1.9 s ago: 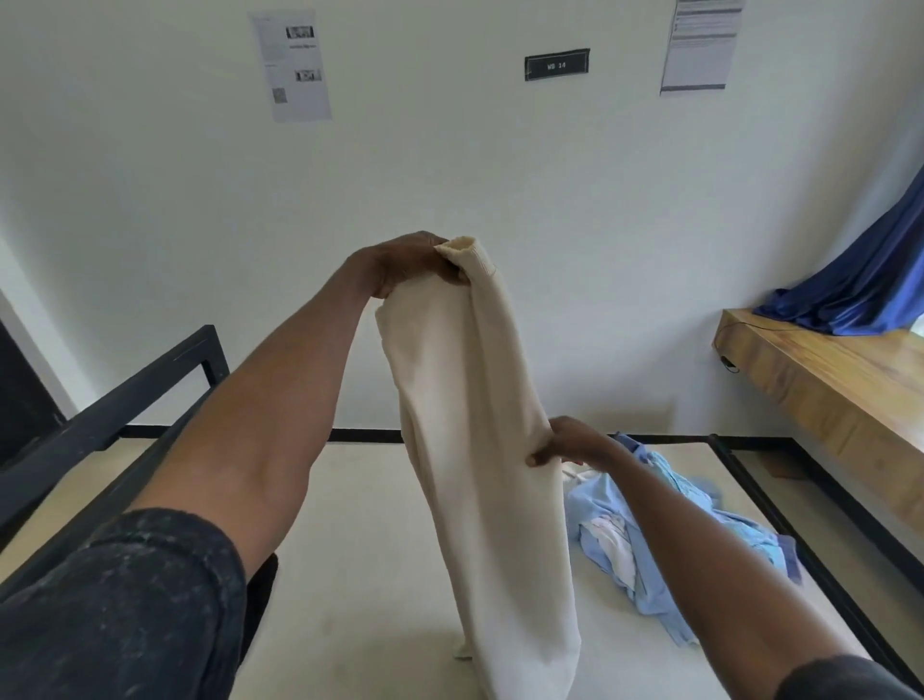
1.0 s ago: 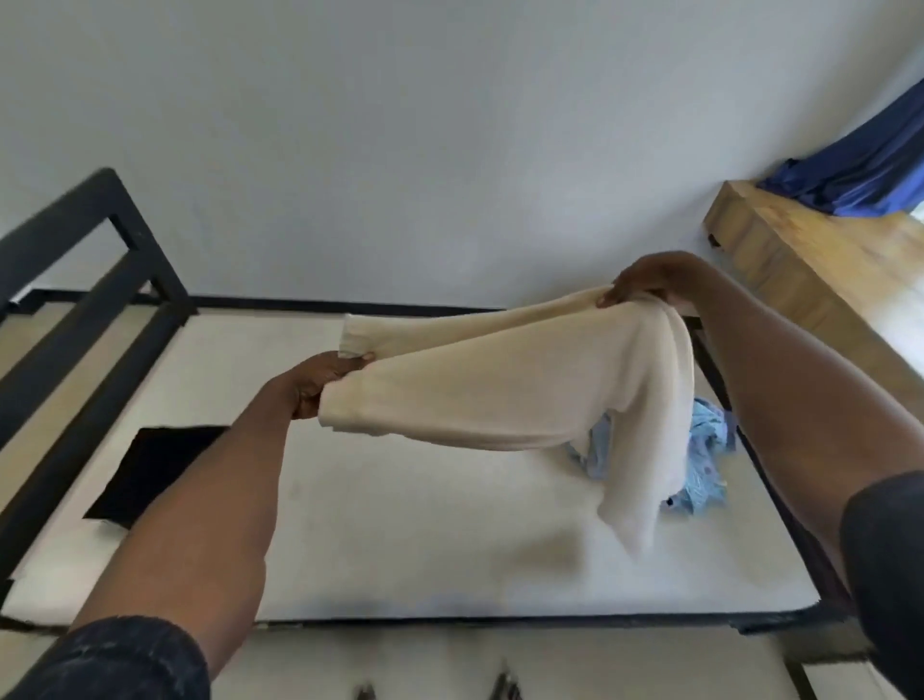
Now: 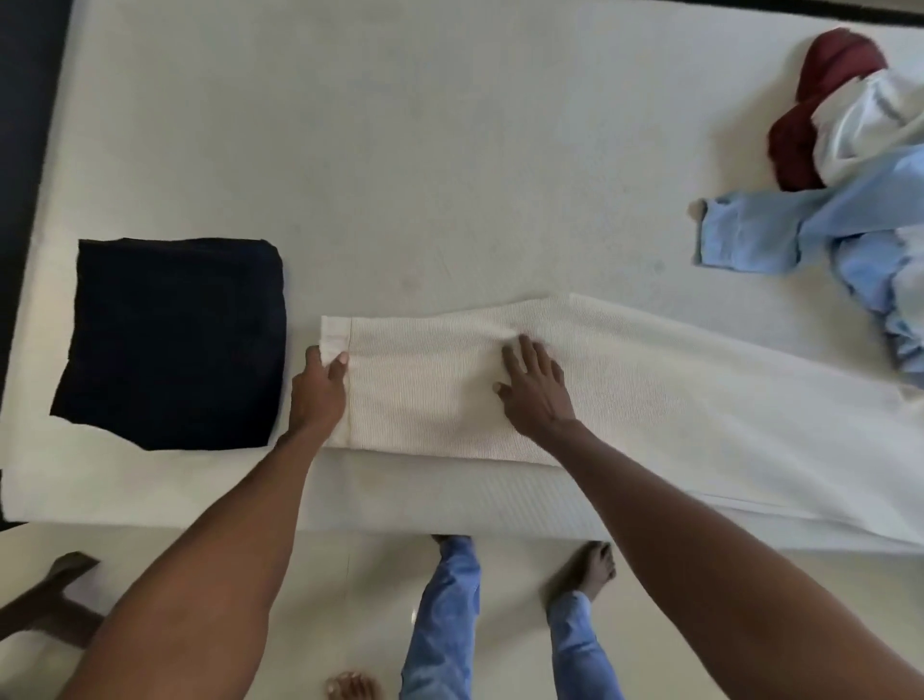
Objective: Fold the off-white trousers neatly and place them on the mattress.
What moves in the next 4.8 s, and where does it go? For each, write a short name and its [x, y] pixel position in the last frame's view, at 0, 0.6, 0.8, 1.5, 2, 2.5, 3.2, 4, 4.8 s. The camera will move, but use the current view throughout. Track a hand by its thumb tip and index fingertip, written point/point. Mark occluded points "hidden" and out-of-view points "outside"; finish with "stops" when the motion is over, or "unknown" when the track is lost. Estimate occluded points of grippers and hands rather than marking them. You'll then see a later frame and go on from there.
off-white trousers: [635, 397] [613, 404] [613, 404] [613, 404] [628, 403] [629, 404] [629, 404] [621, 399] [614, 402]
left hand: [341, 351]/[332, 363] [448, 399]/[443, 362] [448, 400]/[434, 363] [799, 442]/[794, 395] [858, 468]/[863, 409] outside/[920, 487] outside outside outside/[915, 487]
right hand: [498, 384]/[510, 343] [489, 399]/[505, 359] [570, 422]/[579, 382] outside outside outside outside outside outside

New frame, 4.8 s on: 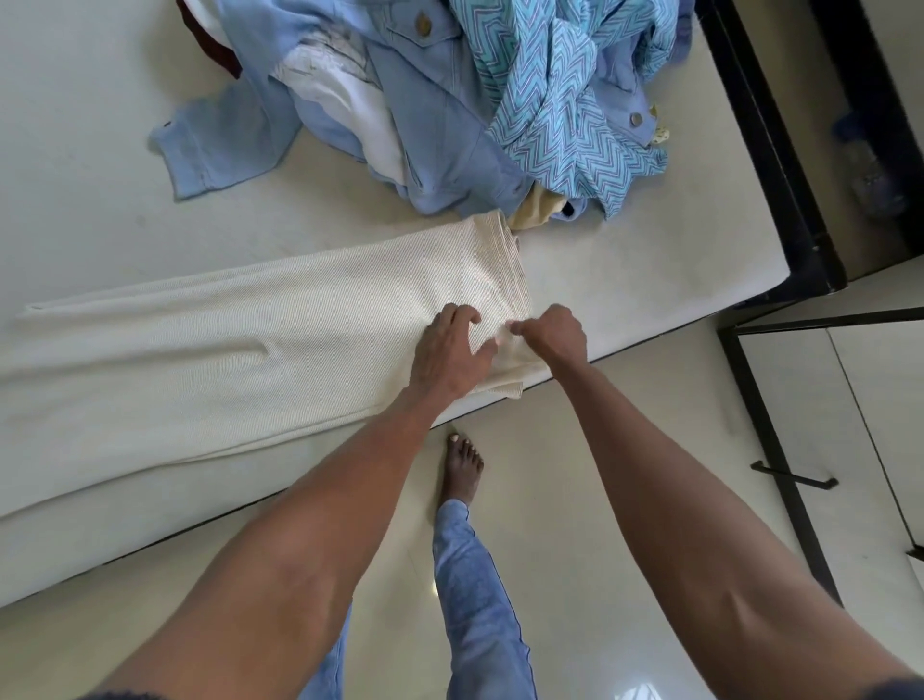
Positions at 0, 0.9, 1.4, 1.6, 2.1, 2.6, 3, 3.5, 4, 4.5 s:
off-white trousers: [209, 368] [215, 371] [149, 388] [175, 371] [146, 384] [102, 392] [134, 383] [103, 388] stops
left hand: [495, 347]/[476, 323] [481, 291]/[495, 306] [319, 260]/[388, 280] [173, 345]/[193, 343] outside [91, 371]/[114, 343] [165, 370]/[175, 330] [208, 435]/[195, 382] [208, 443]/[213, 435] [201, 488]/[211, 462]
right hand: [512, 328]/[539, 329] [486, 319]/[503, 314] [352, 299]/[354, 302] [173, 380]/[156, 371] [124, 429]/[131, 394] [222, 359]/[224, 370] [289, 463]/[272, 461] [291, 427]/[291, 417] [278, 443]/[275, 460] [279, 455]/[277, 453]

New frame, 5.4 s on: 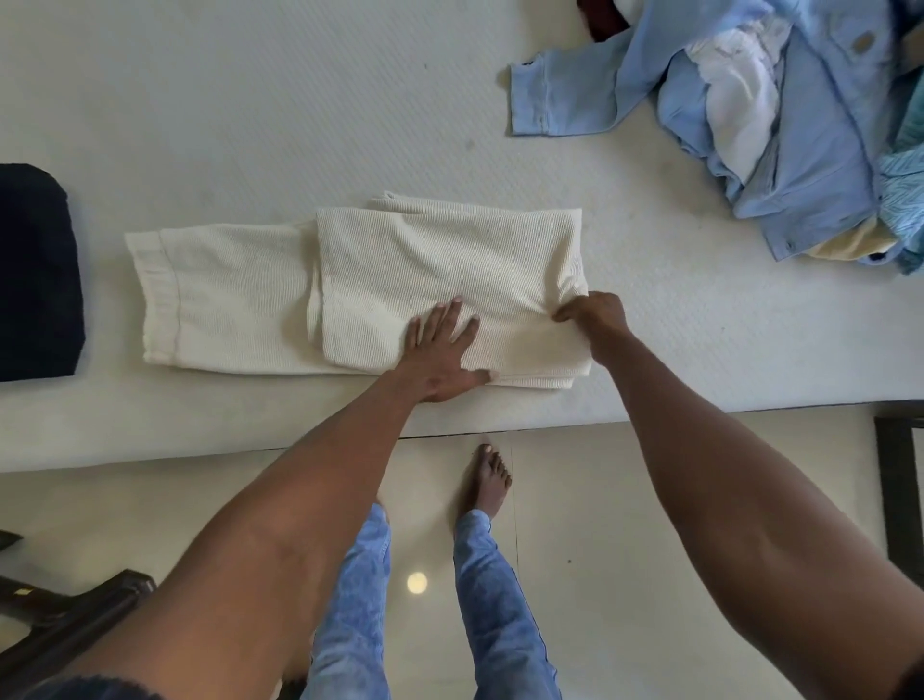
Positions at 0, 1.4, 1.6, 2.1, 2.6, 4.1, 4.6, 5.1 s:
off-white trousers: [390, 293] [297, 286] [293, 283] [281, 279] [285, 292] [274, 272] outside [6, 93]
left hand: [492, 370]/[473, 312] [150, 273]/[159, 262] [152, 267]/[130, 235] [308, 360]/[306, 340] [303, 384]/[320, 373] [131, 258]/[145, 241] outside outside
right hand: [554, 322]/[564, 320] [265, 307]/[299, 268] [339, 329]/[352, 331] [355, 348]/[355, 340] [382, 382]/[375, 388] [214, 256]/[264, 248] outside [13, 125]/[39, 91]

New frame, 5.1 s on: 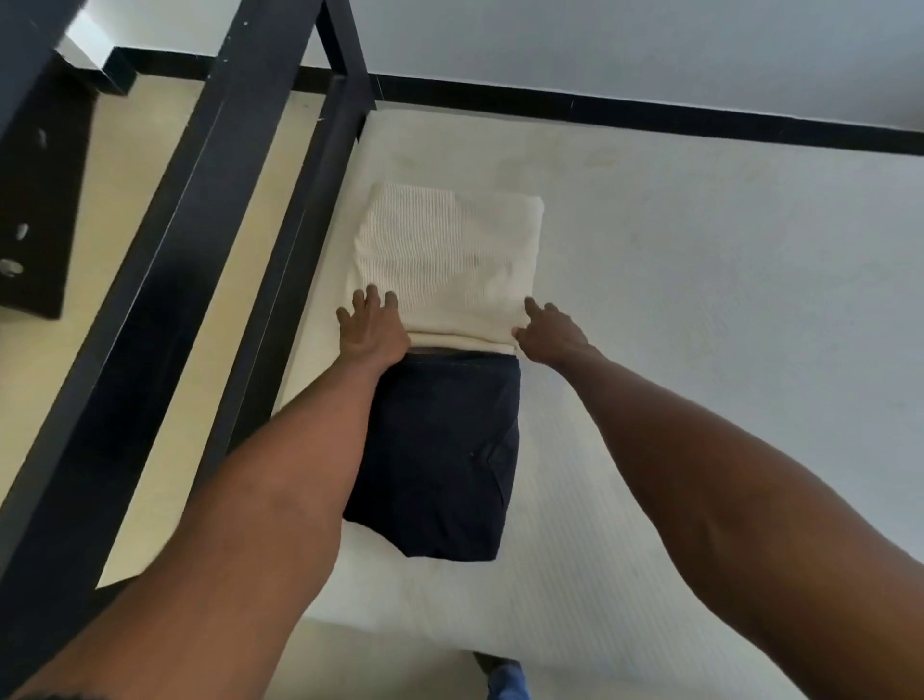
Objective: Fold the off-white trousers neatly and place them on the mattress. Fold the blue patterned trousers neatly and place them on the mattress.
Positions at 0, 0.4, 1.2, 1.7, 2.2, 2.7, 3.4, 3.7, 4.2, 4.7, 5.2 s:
left hand: [394, 331]/[388, 296] [540, 382]/[531, 372] outside outside outside unknown
right hand: [515, 328]/[529, 299] [697, 396]/[683, 390] outside outside outside unknown

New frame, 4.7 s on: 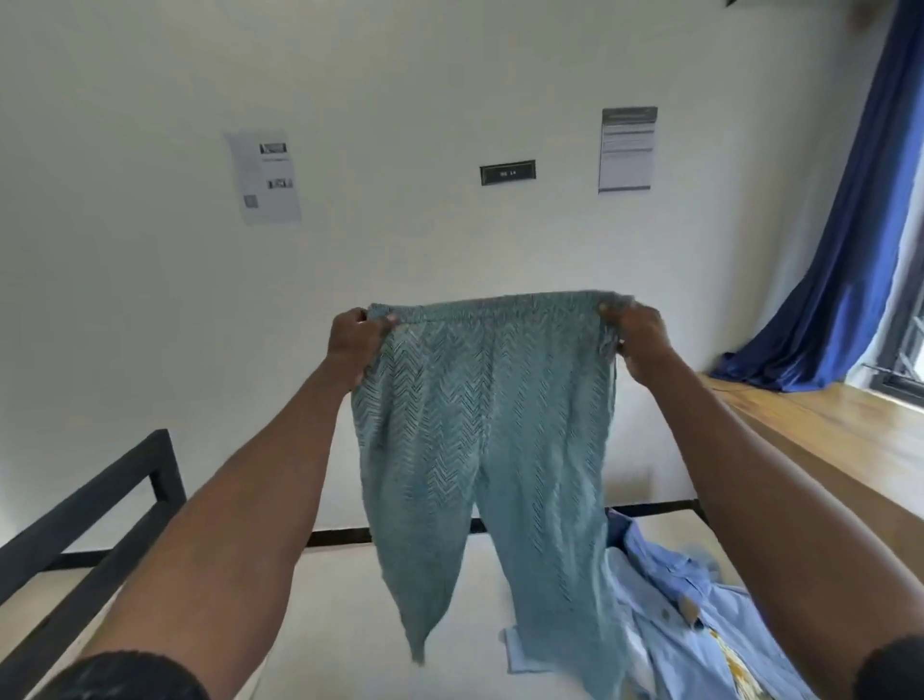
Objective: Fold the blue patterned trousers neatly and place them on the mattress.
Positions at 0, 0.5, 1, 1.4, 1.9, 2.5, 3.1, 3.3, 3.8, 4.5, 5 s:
blue zigzag patterned trousers: [488, 455] [486, 498] [522, 612] [505, 630] [466, 578] [495, 501] [514, 525] [523, 531] [497, 523] [448, 552] [541, 589]
left hand: [400, 324]/[387, 333] [435, 420]/[420, 426] [514, 539]/[508, 532] [509, 517]/[507, 522] [463, 468]/[469, 461] [404, 320]/[401, 327] [428, 356]/[437, 351] [488, 371]/[460, 371] [483, 398]/[485, 394] [396, 387]/[400, 380] [388, 534]/[380, 531]
right hand: [593, 324]/[593, 326] [572, 426]/[579, 425] [511, 541]/[518, 543] [519, 551]/[493, 530] [518, 510]/[498, 473] [505, 350]/[508, 334] [538, 353]/[534, 359] [521, 352]/[514, 354] [489, 389]/[504, 386] [540, 538]/[545, 547] [611, 549]/[634, 564]

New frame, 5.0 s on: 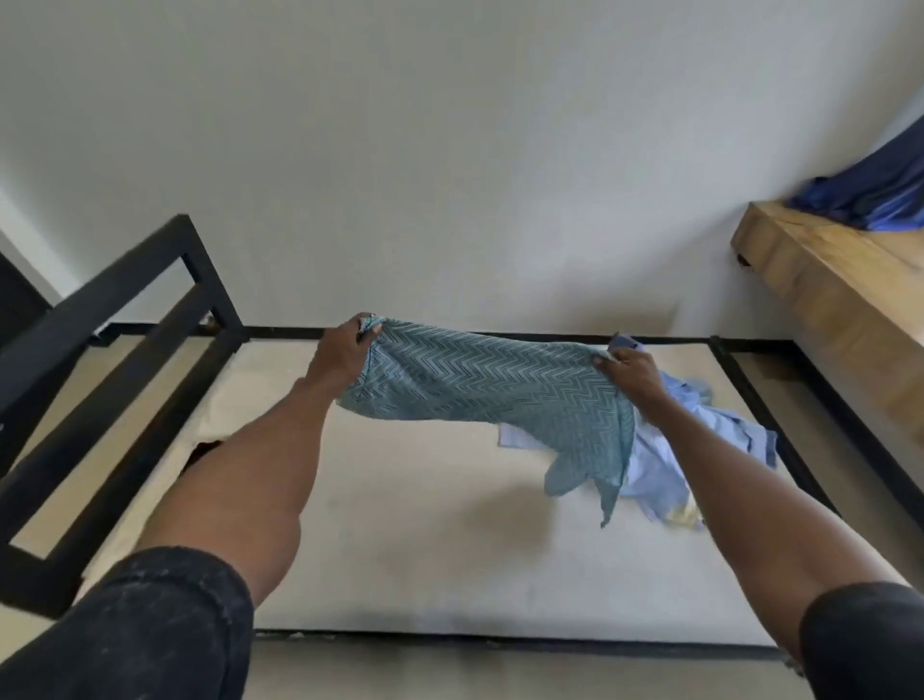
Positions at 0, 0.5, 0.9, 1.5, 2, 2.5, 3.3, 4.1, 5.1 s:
blue zigzag patterned trousers: [520, 390] [490, 490] [428, 507] [426, 495] [433, 501] [433, 501] [468, 499] [472, 507] [483, 503]
left hand: [378, 327]/[373, 325] [363, 437]/[358, 446] [323, 476]/[318, 484] [309, 504]/[293, 507] [317, 504]/[310, 493] [427, 547]/[432, 511] [532, 553]/[520, 523] [559, 558]/[552, 521] [570, 550]/[575, 543]
right hand: [596, 365]/[614, 379] [542, 425]/[553, 427] [458, 461]/[462, 466] [385, 511]/[393, 496] [406, 526]/[421, 508] [483, 558]/[485, 547] [628, 521]/[624, 525] [628, 493]/[625, 497] [622, 485]/[623, 493]

